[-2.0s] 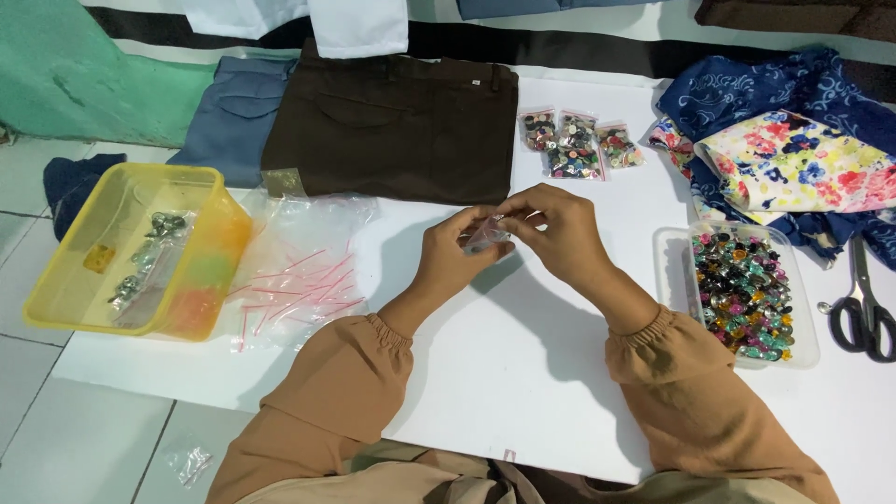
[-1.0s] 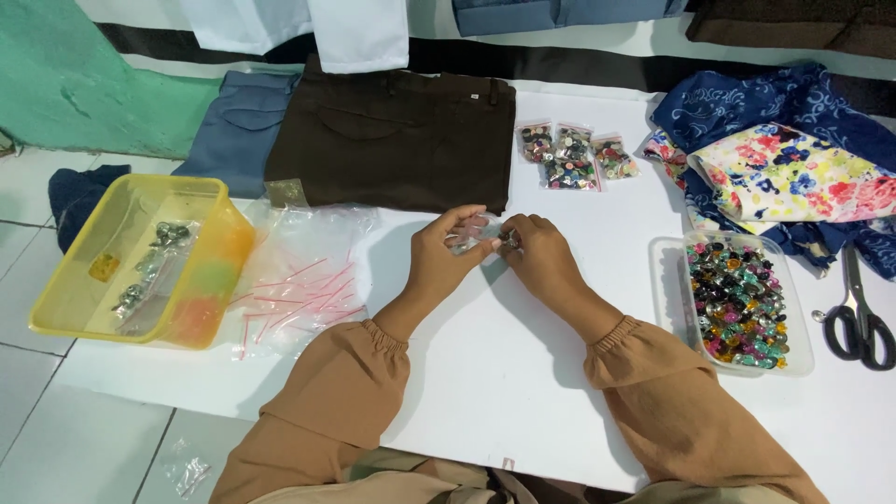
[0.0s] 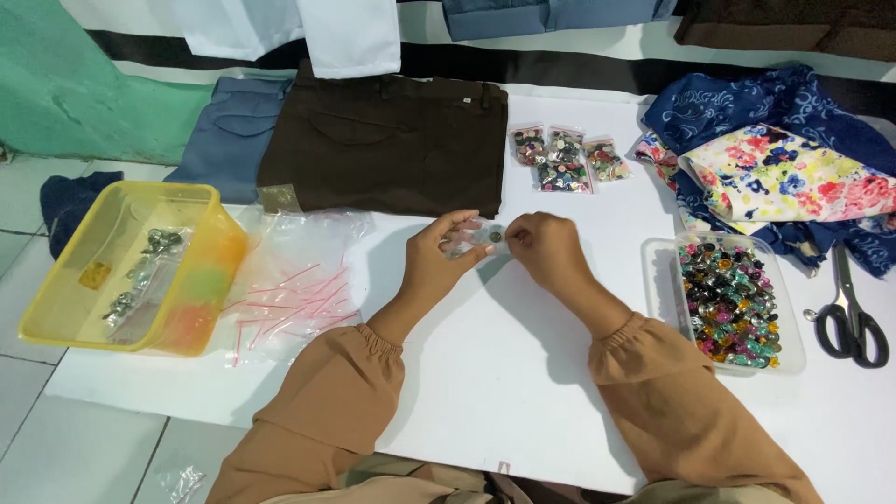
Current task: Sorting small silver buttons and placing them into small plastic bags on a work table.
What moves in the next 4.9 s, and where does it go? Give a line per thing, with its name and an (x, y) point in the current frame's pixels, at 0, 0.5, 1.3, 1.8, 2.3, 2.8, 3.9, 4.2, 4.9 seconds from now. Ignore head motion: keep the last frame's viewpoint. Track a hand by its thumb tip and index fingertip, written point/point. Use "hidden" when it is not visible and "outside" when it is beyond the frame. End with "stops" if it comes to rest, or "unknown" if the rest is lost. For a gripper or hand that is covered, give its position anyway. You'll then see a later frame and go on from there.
small clear zip bag of silver buttons: (463, 238) (475, 251) (460, 231) (460, 230) (470, 243) (480, 241) (414, 282) (276, 302) (119, 261)
left hand: (492, 250)/(477, 214) (511, 260)/(492, 227) (484, 243)/(468, 210) (486, 241)/(468, 205) (502, 257)/(481, 225) (494, 250)/(498, 237) (437, 305)/(431, 268) (303, 316)/(293, 285) (93, 265)/(96, 259)
right hand: (517, 240)/(510, 236) (495, 237)/(482, 224) (495, 241)/(484, 235) (498, 246)/(489, 237) (486, 234)/(474, 220) (495, 242)/(493, 232) (430, 246)/(430, 216) (292, 257)/(282, 228) (157, 249)/(150, 270)

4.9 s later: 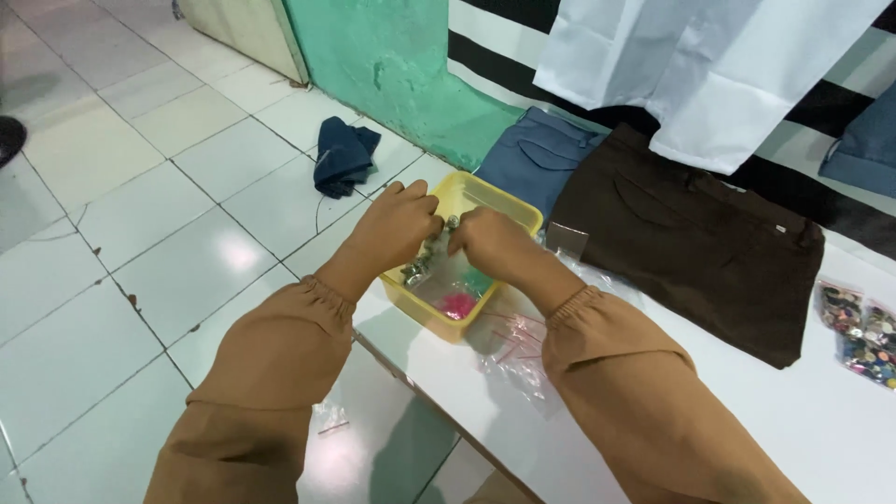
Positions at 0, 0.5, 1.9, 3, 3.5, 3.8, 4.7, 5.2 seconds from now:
small silver button: hidden hidden hidden hidden hidden outside (807, 424) (856, 450)
small silver button: hidden hidden hidden hidden hidden outside (816, 429) (820, 429)
left hand: (423, 233)/(429, 229) (423, 251)/(425, 249) outside outside outside outside (794, 419)/(811, 420) (843, 436)/(889, 437)
right hand: (469, 243)/(452, 255) (462, 255)/(465, 267) outside outside outside outside (834, 444)/(831, 430) (868, 464)/(870, 446)

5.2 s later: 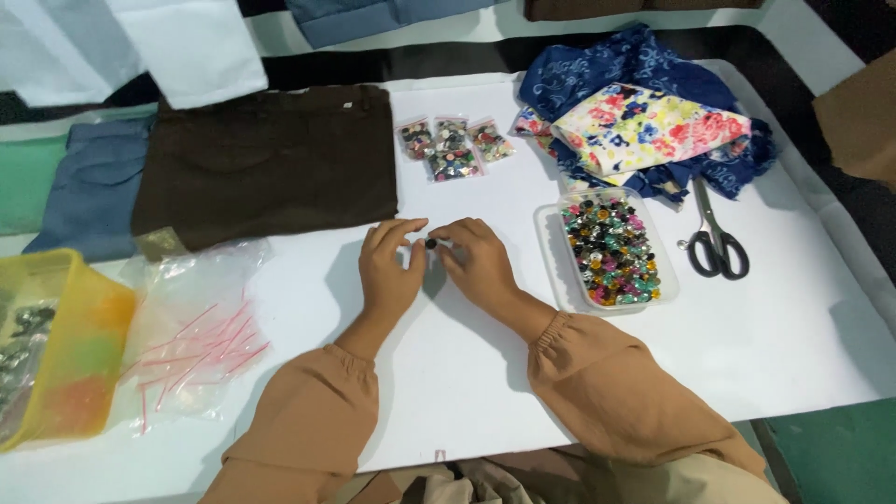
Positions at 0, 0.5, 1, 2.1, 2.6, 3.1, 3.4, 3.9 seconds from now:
small silver button: hidden hidden hidden (518, 236) (418, 246) stops
small silver button: hidden hidden hidden (539, 234) (433, 241) (428, 248) (430, 248) (435, 248)
left hand: (415, 241)/(425, 223) (568, 255)/(577, 239) (584, 254)/(575, 252) (513, 242)/(516, 235) (408, 259)/(410, 253) (405, 257)/(406, 244) (441, 249)/(447, 234) (575, 247)/(578, 235)
right hand: (443, 246)/(433, 234) (599, 213)/(592, 208) (597, 247)/(595, 240) (539, 234)/(541, 229) (437, 241)/(435, 237) (436, 246)/(430, 241) (474, 234)/(465, 221) (632, 218)/(623, 203)

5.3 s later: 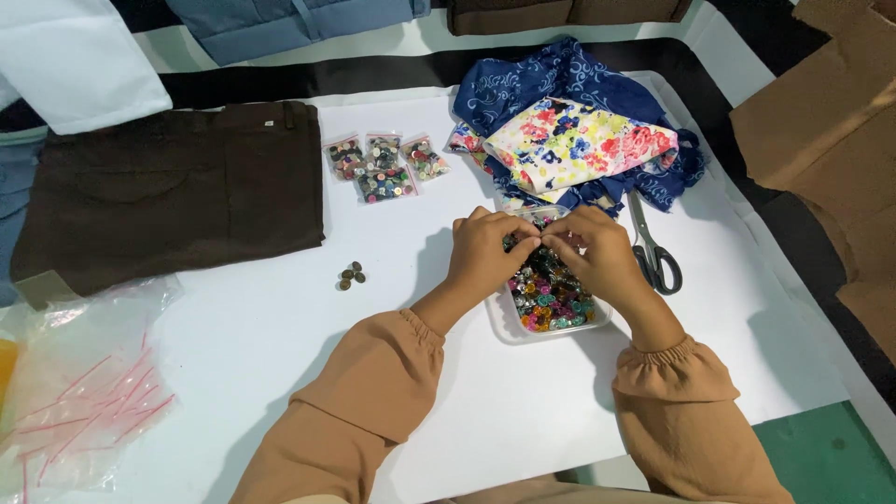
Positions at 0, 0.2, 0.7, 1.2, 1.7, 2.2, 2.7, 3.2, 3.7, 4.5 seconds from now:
small silver button: hidden hidden hidden hidden hidden (392, 274) (336, 285) stops
small silver button: hidden hidden hidden hidden hidden (426, 271) (348, 284) stops
left hand: (532, 242)/(534, 237) (528, 237)/(526, 234) (514, 241)/(513, 240) (515, 246)/(513, 245) (511, 242)/(509, 241) (384, 282)/(385, 279) (329, 293)/(327, 291) (323, 289)/(327, 287) (498, 303)/(504, 301) (528, 278)/(535, 267)
right hand: (547, 241)/(547, 234) (550, 230)/(548, 223) (526, 264)/(528, 256) (543, 247)/(537, 240) (530, 246)/(526, 240) (436, 276)/(431, 271) (355, 290)/(358, 281) (367, 297)/(357, 288) (549, 278)/(538, 265) (561, 290)/(550, 275)

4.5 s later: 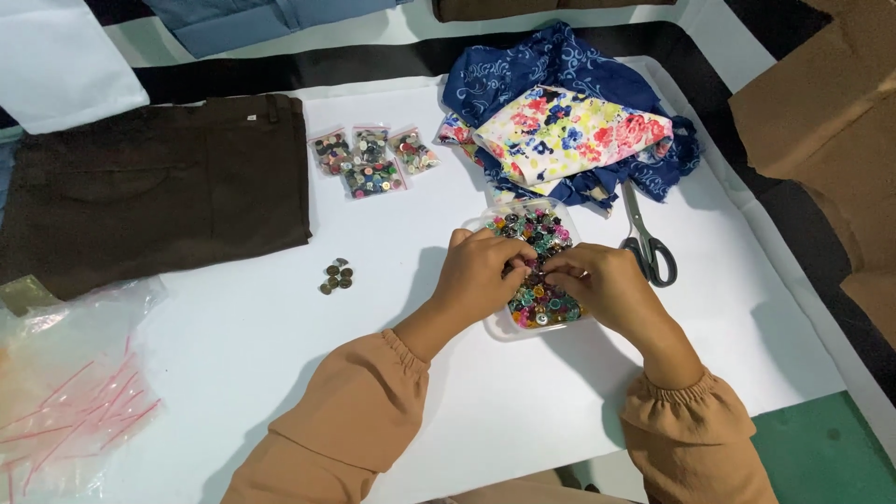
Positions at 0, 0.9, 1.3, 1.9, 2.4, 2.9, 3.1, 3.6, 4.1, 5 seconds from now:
small silver button: hidden hidden hidden hidden hidden hidden (527, 273) (434, 288) (334, 297) (336, 298)
small silver button: hidden hidden hidden hidden hidden hidden (541, 280) (471, 282) (339, 297) (347, 297)
left hand: (522, 270)/(529, 259) (514, 280)/(515, 273) (509, 282)/(510, 280) (514, 285)/(513, 280) (513, 279)/(516, 273) (520, 278)/(523, 273) (519, 281)/(522, 273) (422, 299)/(425, 293) (317, 311)/(318, 304) (316, 304)/(318, 281)
right hand: (555, 282)/(544, 267) (521, 299)/(516, 290) (527, 295)/(528, 286) (523, 306)/(528, 290) (533, 292)/(538, 283) (552, 287)/(557, 280) (545, 283)/(552, 273) (467, 290)/(460, 278) (339, 299)/(333, 294) (366, 276)/(349, 268)

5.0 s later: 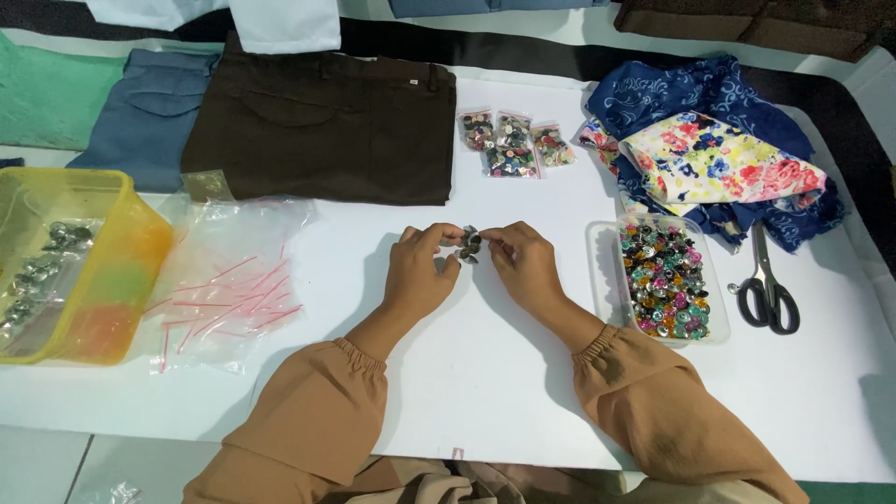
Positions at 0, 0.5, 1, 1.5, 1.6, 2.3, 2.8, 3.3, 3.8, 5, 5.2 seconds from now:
small clear zip bag with red seal: hidden hidden hidden hidden hidden (422, 211) (433, 230) (450, 239) (451, 242) (412, 228) (414, 228)
left hand: (452, 260)/(460, 239) (445, 248)/(453, 222) (225, 287)/(232, 250) (211, 283)/(204, 262) (214, 277)/(207, 258) (425, 222)/(424, 216) (423, 228)/(420, 239) (458, 244)/(456, 214) (448, 244)/(454, 221) (442, 238)/(416, 198) (446, 241)/(420, 200)
right hand: (498, 247)/(486, 235) (500, 238)/(485, 223) (316, 290)/(296, 282) (248, 260)/(222, 248) (245, 253)/(218, 234) (439, 201)/(454, 131) (446, 231)/(444, 216) (445, 239)/(450, 233) (450, 226)/(444, 226) (463, 254)/(455, 242) (459, 260)/(455, 251)

